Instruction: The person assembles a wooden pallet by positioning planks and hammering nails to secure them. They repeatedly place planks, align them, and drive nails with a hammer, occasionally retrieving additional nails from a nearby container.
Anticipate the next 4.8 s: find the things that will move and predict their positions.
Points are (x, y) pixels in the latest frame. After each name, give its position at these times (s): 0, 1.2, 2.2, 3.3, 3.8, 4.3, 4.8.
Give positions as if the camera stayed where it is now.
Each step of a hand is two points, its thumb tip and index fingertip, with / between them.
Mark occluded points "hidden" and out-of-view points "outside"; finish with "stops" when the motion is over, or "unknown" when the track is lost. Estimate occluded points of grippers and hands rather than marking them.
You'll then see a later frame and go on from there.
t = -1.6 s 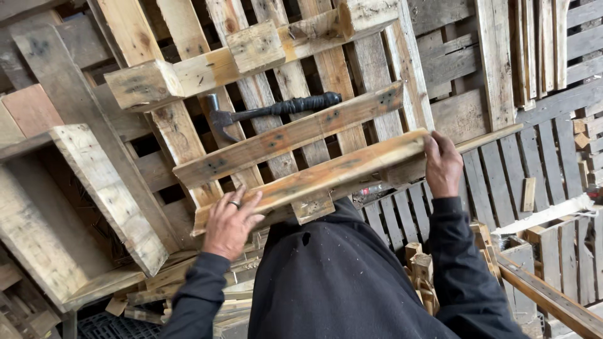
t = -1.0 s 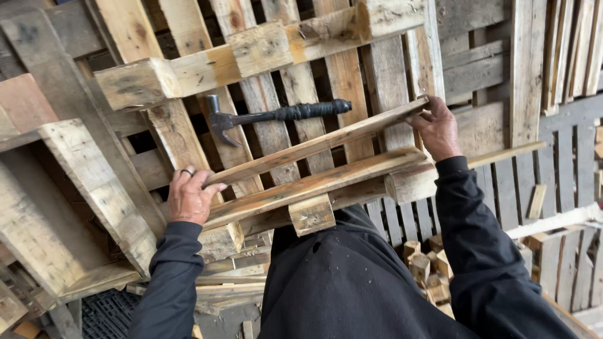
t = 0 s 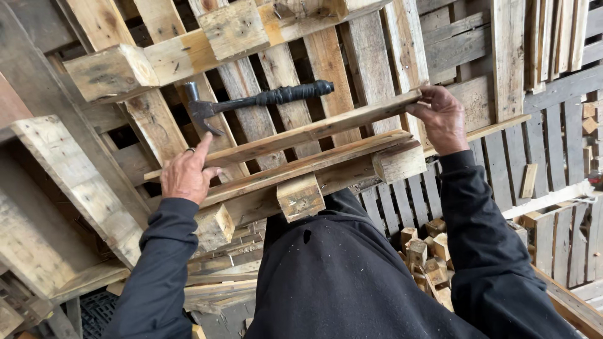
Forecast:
orange-stained plank with dark green marks: (297, 169) (289, 166) (226, 15) (244, 18) outside stops
brown plank with dark nail holes: (285, 138) (280, 125) stops
left hand: (220, 172)/(207, 142) (232, 197)/(222, 185) (322, 56)/outside (352, 36)/outside (304, 119)/(279, 85) (68, 257)/(56, 256) (62, 250)/(51, 247)
right hand: (411, 103)/(415, 93) (402, 138)/(402, 121) (402, 1)/outside (387, 8)/(380, 5) (323, 79)/(315, 78) (112, 201)/(106, 198) (107, 191)/(99, 189)

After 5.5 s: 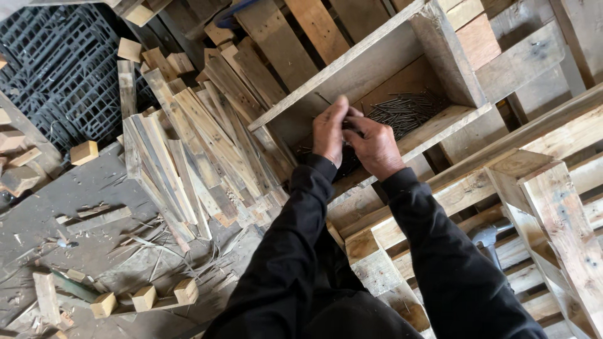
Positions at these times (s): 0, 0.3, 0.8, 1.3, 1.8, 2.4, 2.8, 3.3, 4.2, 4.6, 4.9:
claw hammer with black taped handle: (492, 252) (492, 252) (492, 252) (492, 252) (492, 252) (492, 252) (492, 252) (492, 252) (461, 268) (459, 279) outside
handful of dark nails: (347, 124) (338, 127) (341, 127) (333, 138) (410, 206) (502, 306) (482, 319) (461, 306) (451, 280) (463, 289) outside
left hand: (340, 96)/(353, 110) (315, 103)/(330, 110) (320, 106)/(338, 110) (325, 112)/(341, 106) (418, 176)/(434, 168) (506, 277)/(514, 291) (502, 292)/(491, 302) (480, 283)/(481, 301) (454, 279)/(452, 281) (469, 283)/(473, 286) outside
right hand: (344, 133)/(346, 122) (356, 121)/(351, 114) (344, 143)/(351, 112) (403, 142)/(395, 130) (468, 233)/(459, 224) outside/(541, 324) (471, 325)/(467, 320) (461, 330)/(453, 331) (451, 289)/(474, 278) (451, 309)/(465, 304) outside

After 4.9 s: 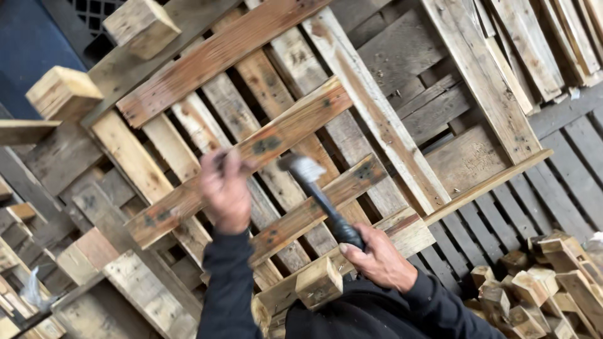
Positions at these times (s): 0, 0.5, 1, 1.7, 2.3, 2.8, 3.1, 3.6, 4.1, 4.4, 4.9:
orange-stained plank with dark green marks: (243, 158) (243, 158) (249, 160) (243, 160) (241, 159) (233, 165) (232, 162) (233, 163) (233, 164) (233, 165) (221, 162)
claw hammer with black taped handle: (326, 205) (361, 183) (355, 174) (389, 144) (379, 145) (377, 134) (416, 133) (406, 146) (383, 147) (385, 149) (564, 176)
handful of dark nails: (224, 164) (299, 108) (301, 104) (309, 94) (317, 99) (317, 90) (317, 84) hidden hidden hidden (290, 98)
left hand: (231, 156)/(230, 152) (301, 104)/(297, 100) (306, 98)/(301, 98) (321, 93)/(315, 97) (329, 96)/(325, 93) (341, 94)/(339, 91) (324, 86)/(325, 76) (336, 108)/(309, 74) (331, 121)/(308, 90) (331, 122)/(309, 91) (297, 93)/(288, 85)
right hand: (343, 247)/(347, 242) (375, 224)/(385, 220) (367, 212)/(378, 209) (394, 163)/(388, 179) (384, 185)/(388, 190) (392, 175)/(394, 180) (396, 168)/(399, 170) (403, 186)/(401, 192) (383, 174)/(385, 183) (386, 178)/(388, 185) (443, 182)/(427, 171)

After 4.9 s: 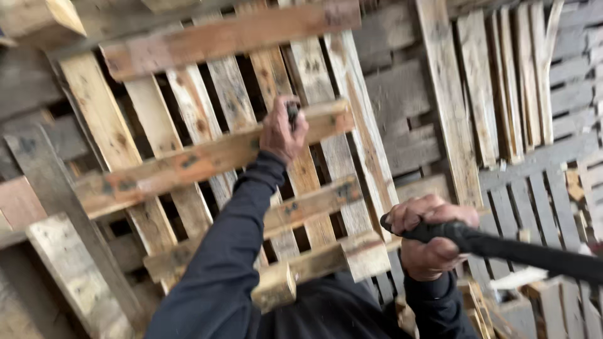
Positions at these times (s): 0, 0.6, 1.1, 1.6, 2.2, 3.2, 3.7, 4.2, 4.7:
claw hammer with black taped handle: (518, 252) (377, 179) (376, 173) (381, 165) (382, 160) (392, 175) (393, 166) (360, 165) (370, 166)
handful of dark nails: (293, 112) (290, 111) (289, 99) (288, 104) (310, 126) (313, 121) (270, 84) stops
left hand: (302, 110)/(294, 99) (302, 103)/(300, 102) (295, 101)/(292, 88) (299, 97)/(294, 99) (304, 107)/(309, 110) (330, 118)/(322, 114) (263, 72)/(267, 70) (272, 76)/(257, 56) (280, 77)/(277, 73)
right hand: (420, 230)/(406, 215) (390, 181)/(386, 189) (381, 181)/(373, 196) (376, 174)/(372, 185) (377, 185)/(374, 194) (379, 206)/(373, 203) (386, 192)/(381, 191) (367, 186)/(371, 193) (376, 185)/(374, 192)

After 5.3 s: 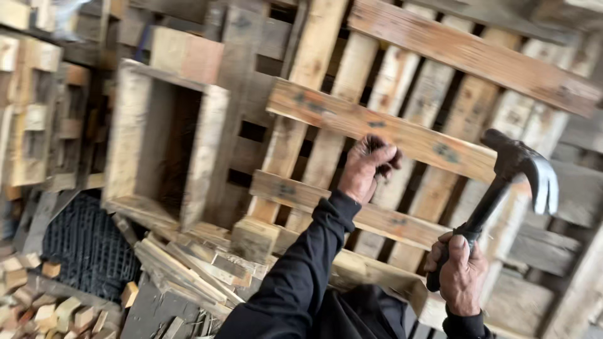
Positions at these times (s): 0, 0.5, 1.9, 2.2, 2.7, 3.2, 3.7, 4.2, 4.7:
claw hammer with black taped handle: (482, 209) (374, 166) (396, 150) (359, 175) (407, 156) (360, 151) (338, 152) (346, 153) (353, 149)
handful of dark nails: (383, 162) (294, 132) (297, 95) hidden hidden hidden hidden hidden (278, 106)
left hand: (387, 149)/(381, 149) (297, 113)/(300, 116) (314, 87)/(315, 88) (296, 58)/(291, 79) (284, 60)/(284, 74) (284, 69)/(286, 81) (283, 69)/(276, 77) (273, 62)/(273, 70) (270, 85)/(275, 80)
right hand: (454, 237)/(442, 240) (368, 190)/(370, 201) (378, 186)/(374, 196) (356, 198)/(354, 209) (347, 174)/(348, 175) (358, 168)/(364, 184) (350, 169)/(351, 182) (347, 164)/(353, 163) (346, 168)/(351, 181)

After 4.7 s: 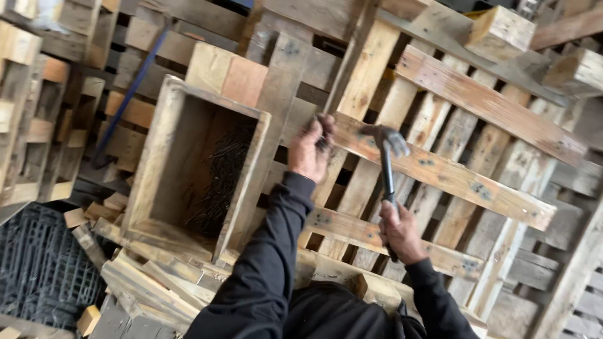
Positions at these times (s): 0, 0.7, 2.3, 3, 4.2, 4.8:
claw hammer with black taped handle: (389, 184) (398, 205) (399, 184) (384, 198) (535, 226) (391, 178)
handful of dark nails: (323, 139) (331, 134) hidden hidden hidden (309, 162)
left hand: (318, 119)/(322, 114) (345, 130)/(344, 127) (339, 148)/(342, 101) (326, 142)/(312, 133) (344, 142)/(329, 118) (304, 148)/(306, 153)
right hand: (386, 202)/(383, 212) (388, 228)/(386, 232) (409, 199)/(407, 214) (400, 233)/(410, 225) (435, 206)/(426, 208) (403, 188)/(402, 200)

